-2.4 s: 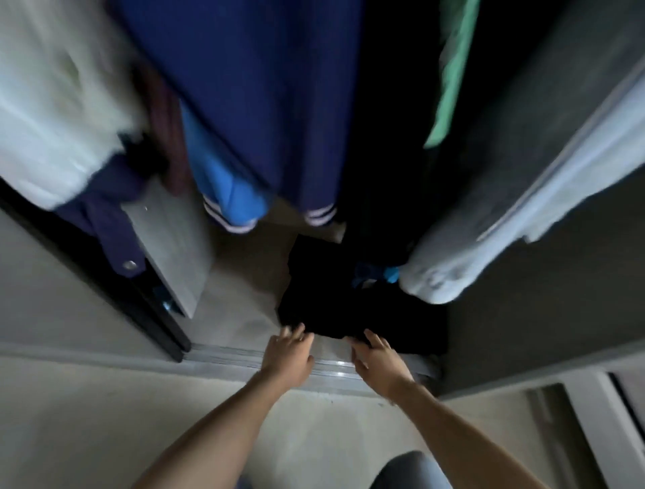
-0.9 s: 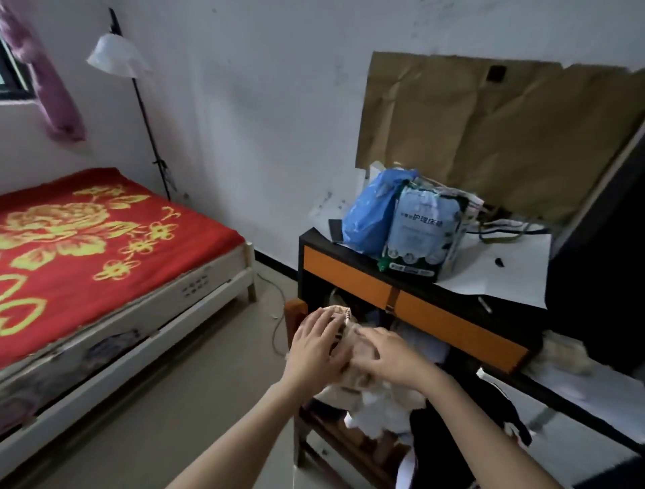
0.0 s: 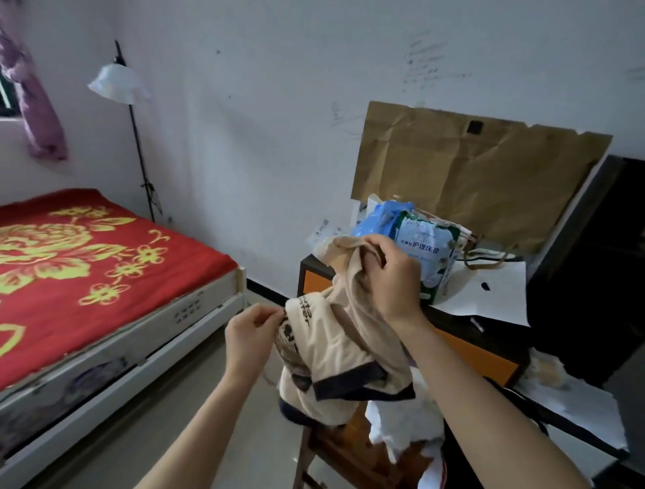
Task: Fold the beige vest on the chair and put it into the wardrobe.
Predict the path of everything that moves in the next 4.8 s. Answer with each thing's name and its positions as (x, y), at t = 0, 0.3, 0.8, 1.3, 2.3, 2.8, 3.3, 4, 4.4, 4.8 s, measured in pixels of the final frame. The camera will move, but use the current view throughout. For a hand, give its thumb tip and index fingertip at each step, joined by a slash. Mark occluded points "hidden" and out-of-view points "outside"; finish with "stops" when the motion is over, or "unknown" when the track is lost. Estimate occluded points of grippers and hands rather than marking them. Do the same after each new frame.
beige vest with dark trim: (338, 338) (248, 314) (114, 367) (25, 326) (105, 398) (28, 423) outside outside outside outside
left hand: (280, 315)/(285, 316) (134, 339)/(134, 333) (65, 371)/(70, 331) (0, 387)/outside (45, 311)/(55, 317) outside outside outside outside outside
right hand: (365, 246)/(361, 238) (270, 216)/(262, 214) (60, 222)/(49, 218) (76, 207)/(66, 206) (110, 343)/(119, 342) (56, 383)/(47, 391) outside outside outside outside

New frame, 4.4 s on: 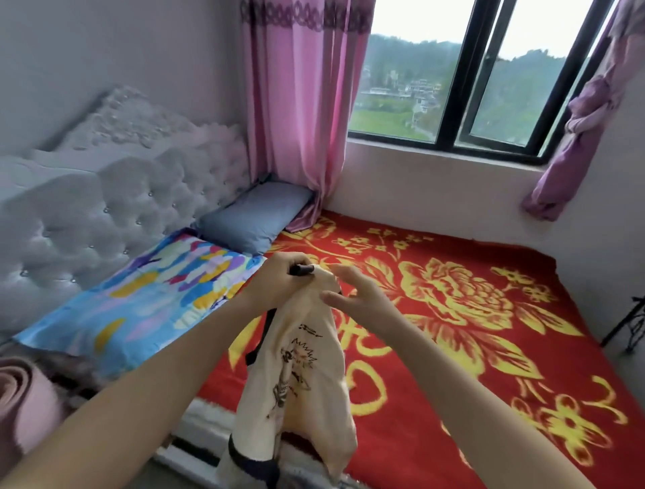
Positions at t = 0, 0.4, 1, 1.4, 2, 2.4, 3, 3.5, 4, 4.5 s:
beige vest with dark trim: (297, 373) (306, 340) (291, 267) (276, 243) (310, 238) (308, 267) (309, 318) (322, 309) (344, 315) (342, 333)
left hand: (316, 272)/(315, 276) (305, 265)/(294, 272) (316, 186)/(318, 185) (293, 182)/(290, 182) (275, 219)/(267, 228) (275, 209)/(274, 214) (276, 274)/(273, 279) (302, 251)/(299, 259) (316, 288)/(310, 280) (300, 344)/(293, 337)
right hand: (317, 291)/(322, 266) (327, 244)/(347, 252) (303, 244)/(306, 242) (320, 188)/(314, 190) (384, 164)/(383, 166) (413, 208)/(408, 213) (400, 318)/(399, 320) (403, 288)/(402, 292) (392, 311)/(402, 312) (385, 374)/(395, 375)

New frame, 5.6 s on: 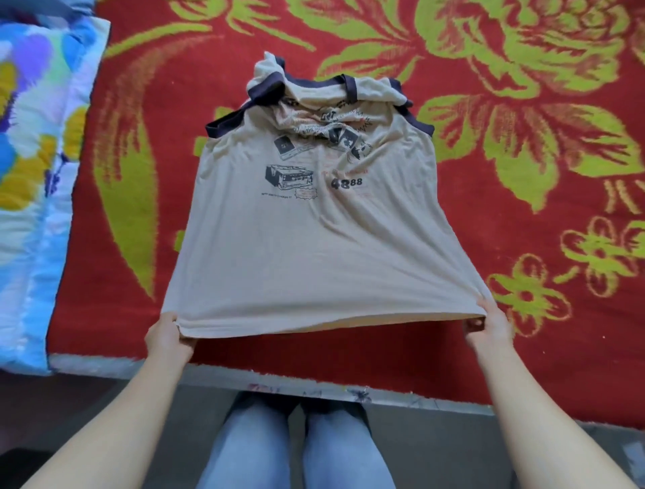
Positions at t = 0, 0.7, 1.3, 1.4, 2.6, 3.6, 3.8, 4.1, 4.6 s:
beige vest with dark trim: (322, 212) (302, 262) (307, 252) (306, 241) (309, 177) (308, 175) (306, 162) (300, 161) (299, 249)
left hand: (182, 317)/(181, 309) (163, 379)/(148, 373) (226, 219)/(207, 196) (228, 198)/(212, 176) (209, 98)/(218, 93) (246, 70)/(242, 68) (228, 57)/(227, 49) (211, 40)/(206, 33) (209, 226)/(217, 232)
right hand: (470, 302)/(478, 299) (441, 373)/(455, 363) (387, 218)/(394, 203) (383, 202)/(386, 189) (380, 116)/(389, 99) (373, 116)/(389, 101) (392, 88)/(415, 86) (411, 70)/(430, 63) (406, 254)/(404, 240)

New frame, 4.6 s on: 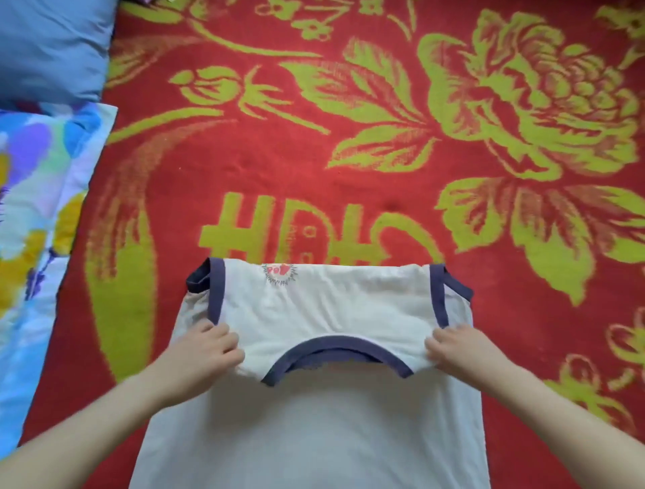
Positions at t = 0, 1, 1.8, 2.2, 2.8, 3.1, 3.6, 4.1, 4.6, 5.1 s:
beige vest with dark trim: (322, 373) (324, 367) (324, 365) (322, 409) (317, 454) (317, 457) (314, 450) (313, 424) (315, 415) (311, 418)
left hand: (216, 354)/(226, 359) (234, 280)/(213, 277) (238, 287)/(246, 259) (213, 321)/(204, 317) (156, 449)/(190, 414) (189, 409)/(201, 387) (172, 361)/(172, 357) (154, 390)/(155, 391) (161, 431)/(171, 413) (230, 449)/(240, 400)
right hand: (444, 368)/(443, 355) (432, 284)/(427, 272) (429, 273)/(427, 272) (466, 320)/(472, 326) outside/(462, 466) (449, 445)/(441, 420) (456, 361)/(451, 358) (500, 407)/(488, 397) (453, 466)/(454, 453) (467, 460)/(468, 471)

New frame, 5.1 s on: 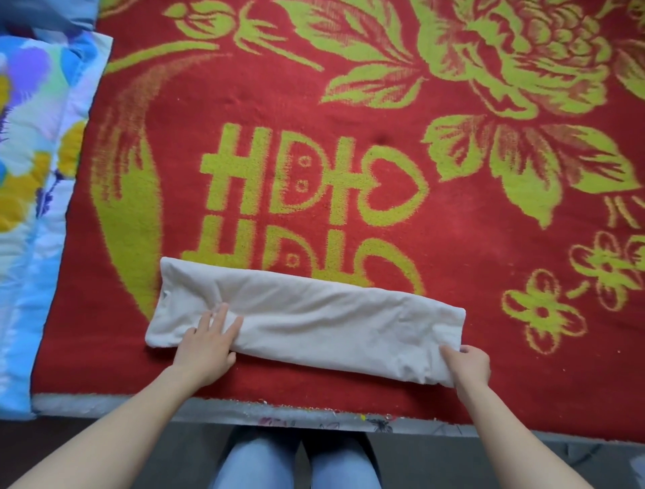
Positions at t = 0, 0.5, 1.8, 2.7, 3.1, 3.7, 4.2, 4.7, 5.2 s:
beige vest with dark trim: (307, 321) (265, 294) (239, 307) (255, 312) (222, 325) outside hidden hidden outside
left hand: (236, 347)/(243, 310) (189, 299)/(196, 296) (158, 332)/(156, 329) (223, 347)/(233, 336) (181, 353)/(185, 344) unknown
right hand: (443, 350)/(443, 356) (216, 294)/(223, 286) (269, 400)/(270, 350) (304, 343)/(294, 349) (300, 342)/(274, 330) unknown

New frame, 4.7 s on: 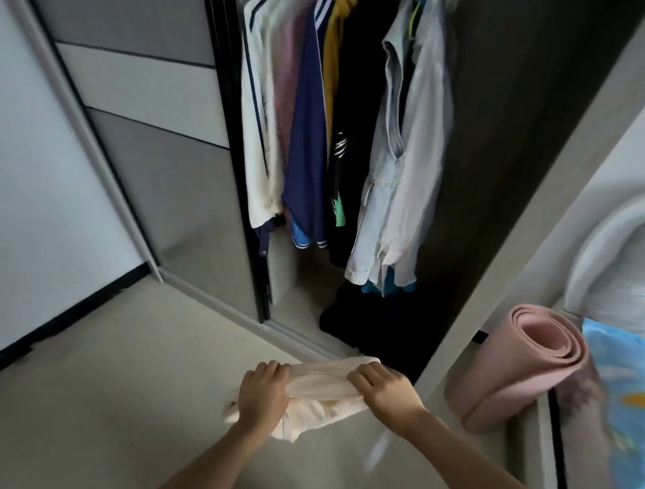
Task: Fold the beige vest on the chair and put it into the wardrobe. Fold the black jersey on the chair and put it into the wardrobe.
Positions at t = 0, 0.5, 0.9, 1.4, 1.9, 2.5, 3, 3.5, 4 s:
beige vest with dark trim: (314, 393) (294, 324) (293, 322) (306, 339) (341, 300) (341, 300) (341, 300) (341, 300) hidden
left hand: (276, 426)/(284, 396) (264, 339)/(272, 320) (267, 327)/(274, 314) (293, 334)/(293, 333) (330, 328)/(334, 308) (315, 323)/(320, 310) (319, 301)/(327, 289) (366, 315)/(385, 305) outside
right hand: (376, 406)/(356, 388) (331, 326)/(324, 319) (318, 326)/(312, 317) (323, 340)/(322, 339) (354, 333)/(356, 316) (345, 335)/(346, 325) (351, 323)/(353, 309) (392, 366)/(411, 345) unknown

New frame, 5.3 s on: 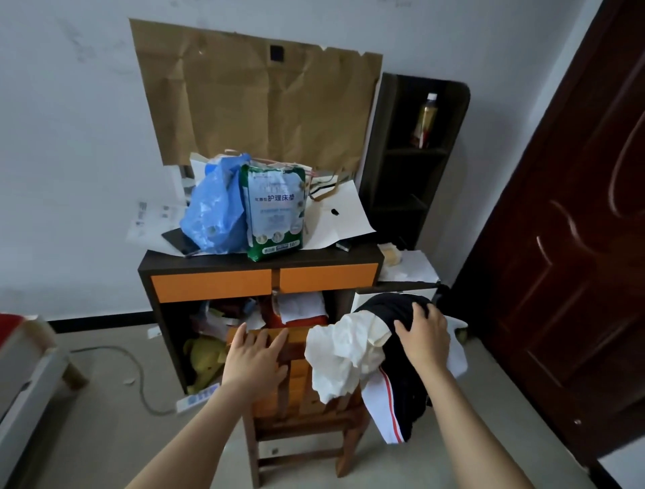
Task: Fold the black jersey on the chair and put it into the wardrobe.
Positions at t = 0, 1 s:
black jersey with white and red trim: (403, 358) (411, 278)
left hand: (290, 357)/(285, 320) (304, 315)/(279, 270)
right hand: (399, 318)/(417, 302) (405, 163)/(409, 171)

